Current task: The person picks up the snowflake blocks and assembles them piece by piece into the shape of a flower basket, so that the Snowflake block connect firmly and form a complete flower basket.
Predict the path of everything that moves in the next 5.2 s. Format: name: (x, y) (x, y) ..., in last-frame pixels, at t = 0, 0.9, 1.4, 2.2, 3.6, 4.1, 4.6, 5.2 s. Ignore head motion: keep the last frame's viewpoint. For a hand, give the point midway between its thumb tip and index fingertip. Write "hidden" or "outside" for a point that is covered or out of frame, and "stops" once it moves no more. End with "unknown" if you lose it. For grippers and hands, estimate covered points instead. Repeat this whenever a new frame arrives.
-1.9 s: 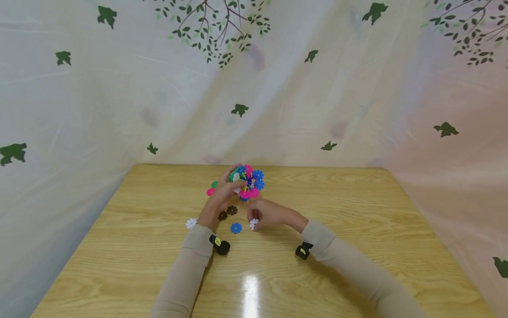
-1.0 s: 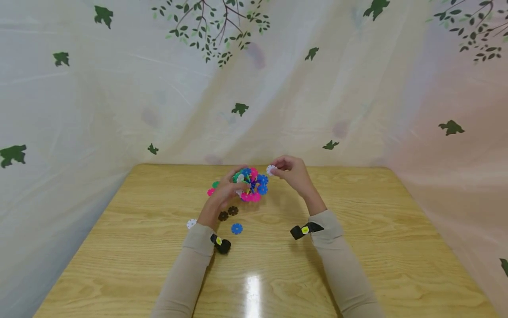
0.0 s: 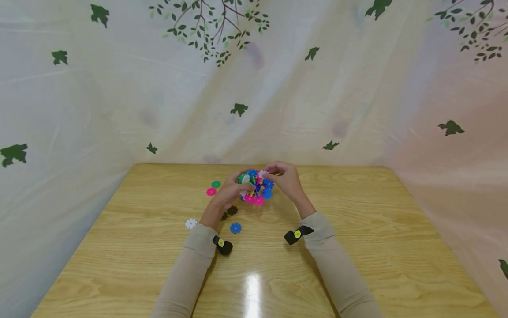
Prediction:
multicolored snowflake block basket: (256, 187) (254, 188) (252, 183) (272, 187) (297, 196) (296, 193) (296, 193) (293, 196)
white snowflake block: (263, 175) (261, 174) (259, 168) (273, 167) (294, 178) stops
left hand: (254, 177) (254, 176) (251, 171) (257, 171) (283, 185) (283, 181) (286, 182) (276, 178)
right hand: (264, 172) (263, 171) (267, 171) (284, 176) (304, 186) (304, 183) (306, 183) (310, 174)

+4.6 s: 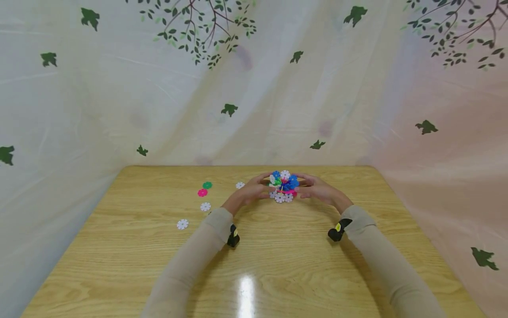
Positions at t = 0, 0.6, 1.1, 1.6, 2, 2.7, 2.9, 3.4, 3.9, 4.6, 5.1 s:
brown snowflake block: (214, 215) (214, 215) (214, 215) (214, 215) (215, 214) (228, 199) (235, 191) (240, 185) (243, 182) (230, 173) (229, 172)
blue snowflake block: (228, 227) (228, 227) (228, 227) (228, 227) (227, 227) (241, 197) (242, 188) (245, 182) (247, 179) (233, 170) (234, 168)
left hand: (276, 181) (267, 177) (232, 189) (215, 213) (216, 214) (230, 194) (234, 188) (239, 181) (242, 178) (229, 171) (227, 171)
right hand: (295, 181) (298, 172) (265, 182) (232, 220) (227, 229) (242, 196) (244, 187) (247, 179) (248, 176) (231, 206) (227, 212)

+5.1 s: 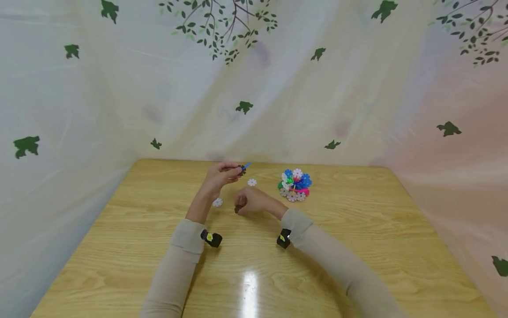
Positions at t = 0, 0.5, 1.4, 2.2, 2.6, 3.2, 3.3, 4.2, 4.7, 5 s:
brown snowflake block: (242, 170) (245, 172) (249, 175) (250, 174) (250, 176) (251, 178) (251, 178) (241, 185) (230, 182) (230, 182)
blue snowflake block: (248, 165) (251, 167) (254, 171) (253, 172) (252, 173) (253, 175) (253, 175) (241, 175) (233, 175) (233, 176)
brown snowflake block: (237, 208) (259, 187) (263, 166) (258, 168) (257, 168) (257, 171) (257, 171) (249, 171) (238, 167) (238, 167)
left hand: (241, 168) (244, 169) (247, 173) (251, 173) (251, 173) (251, 176) (251, 176) (250, 173) (239, 167) (238, 166)
right hand: (239, 210) (259, 184) (266, 163) (261, 165) (259, 165) (260, 168) (260, 168) (253, 170) (248, 189) (245, 194)

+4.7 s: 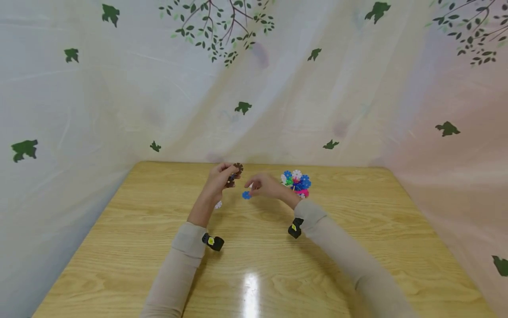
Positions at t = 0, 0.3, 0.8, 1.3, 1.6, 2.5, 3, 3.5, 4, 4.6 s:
brown snowflake block: (230, 183) (230, 183) (230, 183) (234, 185) (236, 187) (240, 190) (239, 191) (233, 187) (226, 185) (228, 185)
blue snowflake block: (233, 177) (233, 177) (234, 177) (237, 179) (240, 181) (243, 184) (243, 185) (236, 181) (230, 179) hidden
brown snowflake block: (238, 168) (237, 168) (239, 168) (242, 169) (244, 172) (248, 175) (247, 176) (238, 172) (231, 167) (231, 166)
blue snowflake block: (247, 195) (246, 194) (248, 196) (251, 187) (255, 171) (255, 173) (254, 176) (245, 170) (241, 165) (240, 165)
left hand: (239, 168) (238, 167) (239, 168) (243, 169) (245, 171) (250, 174) (250, 175) (241, 171) (237, 166) (240, 166)
right hand: (248, 190) (246, 195) (248, 197) (252, 185) (255, 169) (258, 170) (255, 173) (251, 171) (250, 185) (253, 190)

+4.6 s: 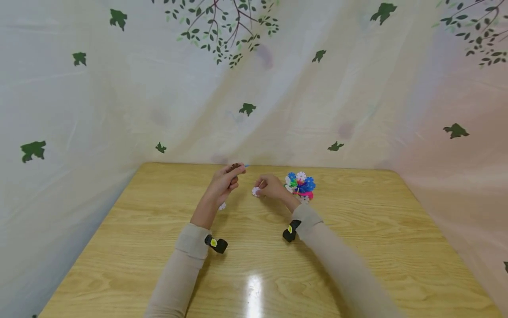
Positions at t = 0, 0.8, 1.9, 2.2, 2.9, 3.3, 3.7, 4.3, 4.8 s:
brown snowflake block: (233, 185) (235, 184) (236, 187) (235, 191) (219, 186) (218, 186) (220, 188) (230, 195) (235, 198)
blue snowflake block: hidden hidden hidden (238, 183) (220, 179) (218, 179) (220, 181) (231, 188) (234, 191)
brown snowflake block: (236, 166) (241, 167) (242, 169) (236, 170) (222, 173) (220, 173) (223, 174) (233, 181) (238, 183)
blue snowflake block: (245, 165) (251, 167) (251, 169) (243, 168) (224, 165) hidden hidden hidden hidden
white snowflake block: (256, 191) (261, 165) (257, 167) (254, 168) (230, 157) (230, 158) (232, 160) (242, 167) (247, 171)
white snowflake block: (222, 206) (222, 206) (222, 206) (222, 206) (222, 206) (222, 206) (233, 210) (252, 182) (257, 170)
left hand: (245, 167) (248, 166) (251, 168) (252, 169) (229, 159) (229, 159) (231, 161) (241, 167) (247, 170)
right hand: (257, 190) (262, 162) (260, 165) (257, 165) (237, 194) (224, 205) (235, 210) (253, 180) (260, 168)

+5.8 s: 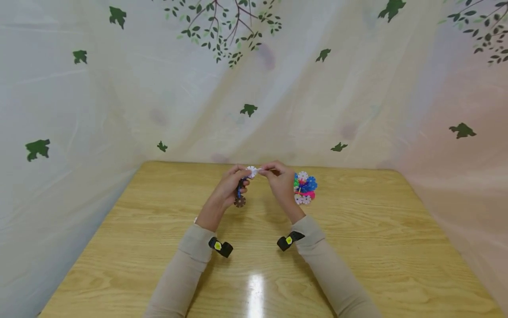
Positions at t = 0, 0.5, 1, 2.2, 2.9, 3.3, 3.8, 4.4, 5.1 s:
brown snowflake block: (240, 201) (226, 194) (209, 191) (227, 194) (235, 193) (236, 193) (237, 193) (236, 196) (234, 198)
blue snowflake block: (239, 193) (225, 187) (207, 183) (225, 188) (233, 187) (234, 186) (235, 187) (234, 189) (231, 191)
brown snowflake block: (241, 184) (227, 178) (208, 173) (226, 178) (237, 178) (238, 178) (239, 179) (238, 183) (227, 183)
blue snowflake block: (246, 178) (231, 170) (212, 165) hidden hidden hidden hidden hidden hidden
white snowflake block: (252, 171) (236, 164) (217, 159) (233, 161) (241, 161) (243, 161) (244, 162) (245, 165) hidden
white snowflake block: (260, 170) (244, 162) (224, 156) (242, 162) (253, 162) (254, 162) (254, 162) (254, 165) hidden
white snowflake block: (201, 220) (201, 220) (201, 220) (253, 194) (262, 161) (261, 160) (261, 161) (261, 164) (246, 160)
left hand: (250, 172) (236, 165) (217, 159) (239, 161) (250, 161) (252, 161) (253, 162) (254, 166) (245, 161)
right hand: (260, 169) (250, 171) (211, 215) (254, 192) (265, 158) (265, 157) (265, 159) (265, 162) (253, 162)

